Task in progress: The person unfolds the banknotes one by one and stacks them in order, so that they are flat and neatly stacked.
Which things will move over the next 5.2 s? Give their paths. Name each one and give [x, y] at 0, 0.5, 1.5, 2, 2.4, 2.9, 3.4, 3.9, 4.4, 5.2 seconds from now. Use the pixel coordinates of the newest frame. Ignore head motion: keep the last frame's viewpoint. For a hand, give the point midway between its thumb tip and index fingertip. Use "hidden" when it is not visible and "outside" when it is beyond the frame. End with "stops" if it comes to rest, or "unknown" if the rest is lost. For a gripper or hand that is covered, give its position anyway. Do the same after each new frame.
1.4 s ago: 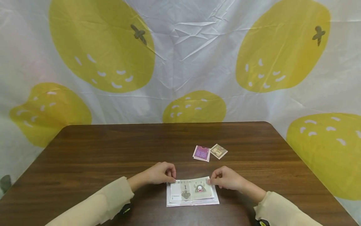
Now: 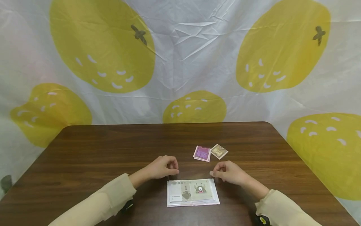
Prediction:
purple banknote: [202, 154] [202, 154] [202, 154] [202, 153] [202, 154] [202, 154] [200, 151] [197, 143] [193, 142] [194, 150]
left hand: [180, 168] [183, 159] [193, 151] [195, 150] [195, 152] [195, 153] [193, 152] [192, 148] [189, 149] [187, 142]
right hand: [213, 171] [217, 157] [215, 148] [210, 148] [210, 150] [211, 151] [209, 148] [206, 146] [206, 147] [205, 149]

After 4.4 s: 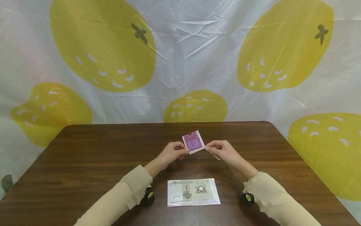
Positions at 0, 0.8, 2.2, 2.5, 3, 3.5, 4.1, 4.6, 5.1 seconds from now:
purple banknote: [193, 142] [194, 150] [194, 162] [192, 162] [189, 163] [192, 170] [192, 184] [192, 188] [193, 188]
left hand: [190, 149] [188, 141] [190, 149] [189, 150] [184, 153] [181, 159] [180, 172] [179, 176] [179, 177]
right hand: [206, 147] [206, 149] [205, 153] [205, 154] [208, 155] [210, 159] [210, 171] [210, 176] [210, 178]

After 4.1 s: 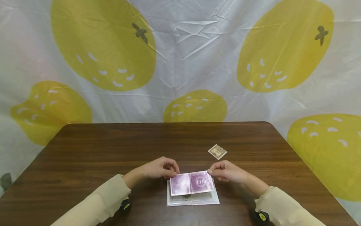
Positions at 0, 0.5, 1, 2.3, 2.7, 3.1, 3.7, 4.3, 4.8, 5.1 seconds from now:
left hand: [180, 171] [179, 176] [179, 176] [180, 165] [186, 158] [189, 154] [195, 146] [205, 145] [207, 149] [208, 151]
right hand: [210, 170] [209, 175] [209, 178] [214, 169] [219, 159] [226, 153] [230, 148] [227, 147] [223, 151] [223, 152]

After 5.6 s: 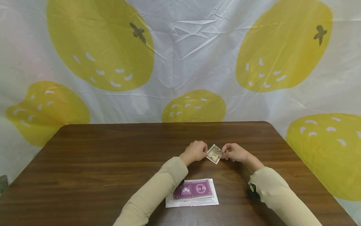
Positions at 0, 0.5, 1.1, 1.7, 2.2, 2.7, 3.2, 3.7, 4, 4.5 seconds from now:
brown banknote: [214, 154] [212, 143] [205, 136] [203, 146] [203, 152] [203, 157] [202, 160] [200, 158] [197, 159] [195, 166]
left hand: [206, 151] [204, 145] [200, 142] [197, 138] [201, 142] [199, 148] [197, 150] [195, 147] [192, 148] [189, 156]
right hand: [222, 153] [218, 144] [213, 140] [211, 146] [210, 147] [209, 149] [208, 150] [209, 149] [210, 150] [209, 155]

